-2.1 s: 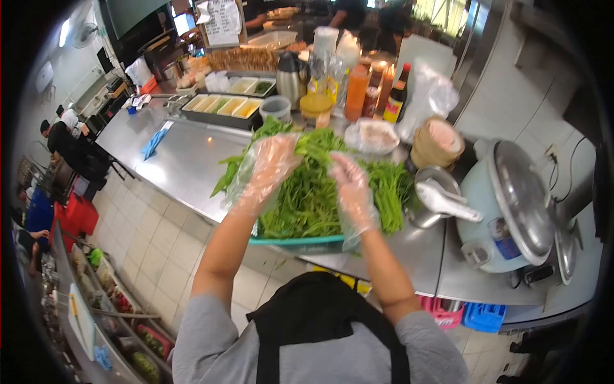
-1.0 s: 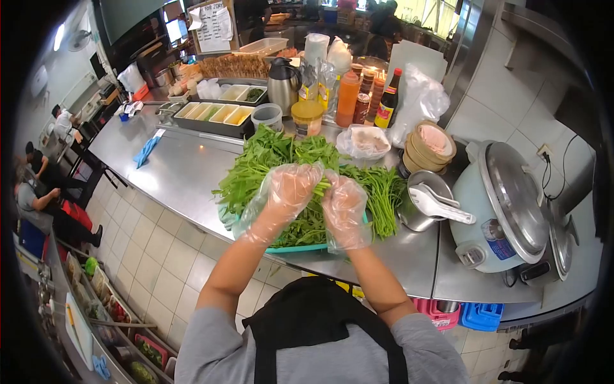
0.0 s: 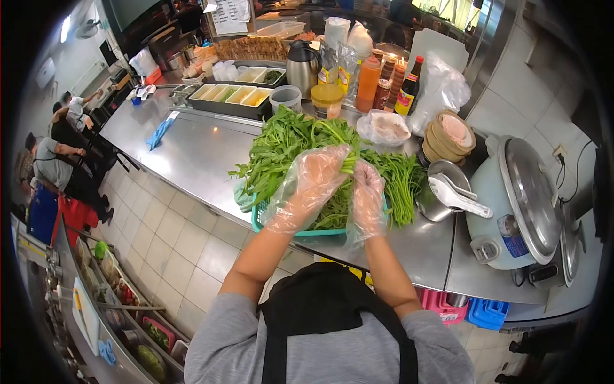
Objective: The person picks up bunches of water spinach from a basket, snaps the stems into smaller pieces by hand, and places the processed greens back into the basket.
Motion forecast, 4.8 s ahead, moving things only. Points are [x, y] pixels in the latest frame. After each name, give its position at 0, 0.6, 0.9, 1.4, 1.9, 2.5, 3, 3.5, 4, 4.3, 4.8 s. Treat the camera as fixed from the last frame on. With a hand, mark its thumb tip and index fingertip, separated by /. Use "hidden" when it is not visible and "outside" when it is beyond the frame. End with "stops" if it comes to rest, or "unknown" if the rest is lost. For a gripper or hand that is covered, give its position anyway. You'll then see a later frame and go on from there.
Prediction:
small bunch of water spinach: [331, 158] [321, 142] [326, 147] [332, 158] [306, 141] [301, 136] [315, 154] [231, 200] [238, 202] [235, 205] [225, 217]
left hand: [340, 172]/[345, 146] [341, 139]/[335, 130] [341, 148]/[339, 137] [345, 171]/[343, 155] [327, 141]/[319, 140] [327, 131]/[324, 134] [332, 157]/[331, 150] [221, 169]/[215, 164] [228, 175]/[224, 172] [226, 178]/[222, 175] [198, 187]/[193, 186]
right hand: [355, 167]/[351, 164] [360, 167]/[353, 168] [359, 170]/[355, 169] [359, 169]/[355, 165] [370, 172]/[364, 171] [357, 164]/[352, 154] [345, 158]/[343, 150] [318, 203]/[327, 178] [327, 206]/[322, 194] [314, 165]/[322, 153] [321, 159]/[334, 157]

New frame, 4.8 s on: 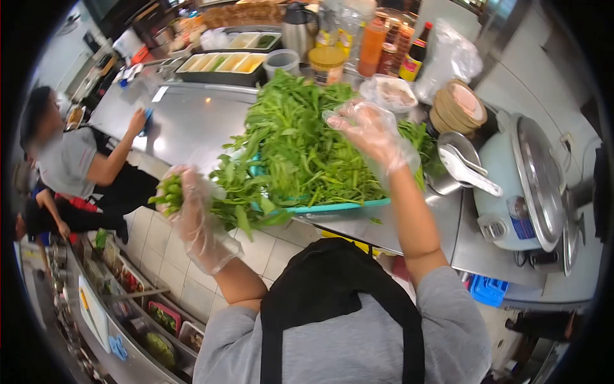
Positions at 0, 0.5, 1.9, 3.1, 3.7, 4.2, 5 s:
small bunch of water spinach: [221, 200] [382, 156] [415, 150] stops
large bundle of leafy water spinach: [293, 120] [293, 120] [293, 120] [305, 123] [306, 100] [299, 74] [299, 118]
left hand: [187, 169]/[181, 168] [387, 217]/[407, 215] [403, 222]/[414, 217] [301, 155]/[263, 157] [294, 149]/[273, 128] [292, 133]/[264, 106] [296, 165]/[250, 153]
right hand: [327, 129]/[341, 126] [399, 190]/[383, 176] [436, 201]/[440, 200] [335, 136]/[339, 140] [333, 129]/[344, 124] [332, 110]/[344, 93] [345, 163]/[361, 142]

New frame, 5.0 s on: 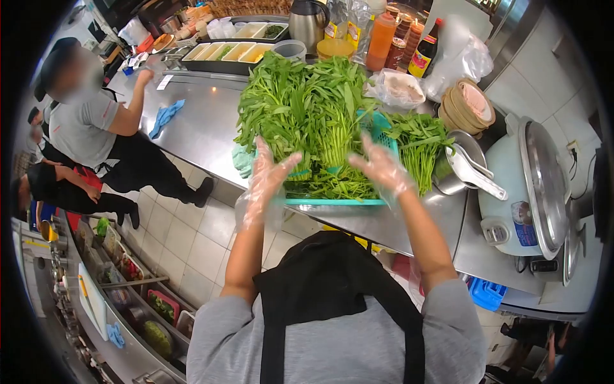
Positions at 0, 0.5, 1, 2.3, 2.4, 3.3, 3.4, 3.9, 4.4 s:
left hand: [299, 157]/[252, 144] [336, 185]/[334, 174] [338, 177]/[338, 176] [341, 177]/[340, 172] [340, 177]/[338, 175] [344, 177]/[341, 173] [348, 172]/[343, 167] [350, 180]/[350, 177] [324, 183]/[318, 171]
right hand: [349, 158]/[366, 137] [349, 180]/[350, 171] [349, 178]/[349, 170] [338, 150]/[343, 151] [332, 152]/[345, 152] [328, 143]/[332, 134] [325, 147]/[334, 138] [323, 143]/[343, 141] [338, 135]/[334, 137]

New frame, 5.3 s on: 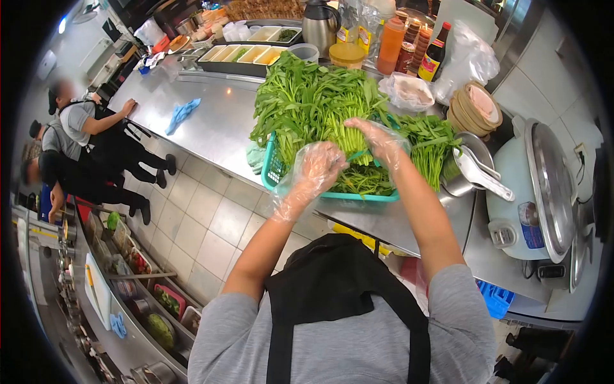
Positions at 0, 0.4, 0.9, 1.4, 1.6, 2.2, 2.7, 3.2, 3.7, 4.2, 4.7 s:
single water spinach stalk: hidden hidden hidden [368, 124] [366, 120] [373, 116] [379, 68] [368, 90] [370, 105] [360, 116] [374, 118]
left hand: [343, 163]/[338, 158] [362, 188]/[360, 186] [335, 189]/[330, 189] [343, 176]/[345, 171] [342, 178]/[343, 175] [357, 179]/[362, 172] [368, 158]/[370, 145] [340, 125]/[339, 105] [366, 128]/[362, 125] [359, 127]/[359, 135] [358, 141]/[360, 136]
right hand: [347, 121]/[343, 123] [343, 120]/[337, 122] [354, 156]/[374, 149] [367, 138]/[370, 138] [367, 137]/[370, 130] [382, 140]/[386, 118] [404, 114]/[399, 106] [382, 126]/[380, 111] [370, 137]/[369, 125] [374, 137]/[370, 139] [390, 141]/[392, 141]

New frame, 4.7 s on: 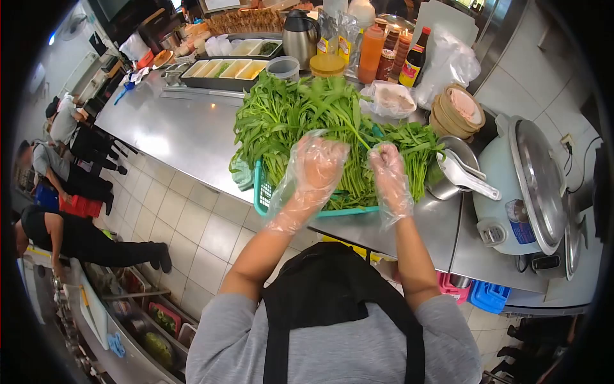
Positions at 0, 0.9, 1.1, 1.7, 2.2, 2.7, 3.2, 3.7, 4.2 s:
single water spinach stalk: hidden hidden hidden [357, 152] [370, 134] [368, 123] [366, 106] [372, 104] [333, 124]
left hand: [339, 155]/[341, 149] [314, 161]/[318, 158] [312, 149]/[316, 143] [350, 183]/[351, 169] [352, 169]/[350, 166] [353, 168]/[355, 153] [346, 178]/[348, 160] [332, 166]/[337, 148] [346, 151]/[358, 138]
right hand: [372, 152]/[374, 151] [350, 168]/[350, 171] [360, 172]/[363, 168] [357, 168]/[365, 159] [369, 166]/[378, 152] [371, 149]/[370, 145] [367, 144]/[366, 134] [372, 142]/[367, 135] [359, 156]/[355, 147]

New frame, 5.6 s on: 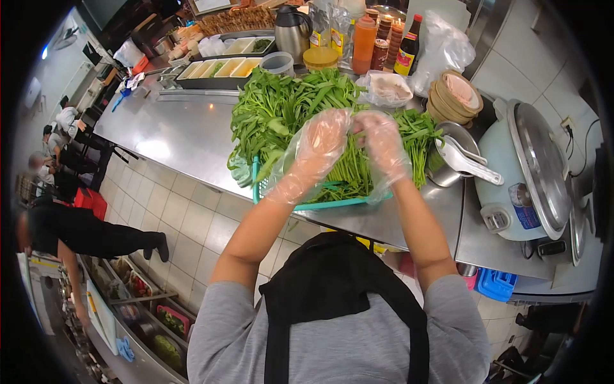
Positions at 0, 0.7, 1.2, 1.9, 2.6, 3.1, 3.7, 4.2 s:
single water spinach stalk: hidden [357, 139] [374, 76] [343, 125] [346, 117] [355, 107] [349, 118] [348, 123]
left hand: [340, 132]/[350, 116] [348, 161]/[347, 150] [349, 145]/[345, 133] [332, 130]/[337, 127] [334, 129]/[332, 124] [345, 131]/[346, 123] [347, 134]/[341, 120] [336, 135]/[334, 129]
right hand: [359, 121]/[353, 124] [364, 147]/[371, 143] [400, 119]/[398, 114] [361, 138]/[362, 134] [361, 143]/[361, 137] [367, 141]/[366, 137] [366, 146]/[366, 143] [369, 152]/[369, 145]

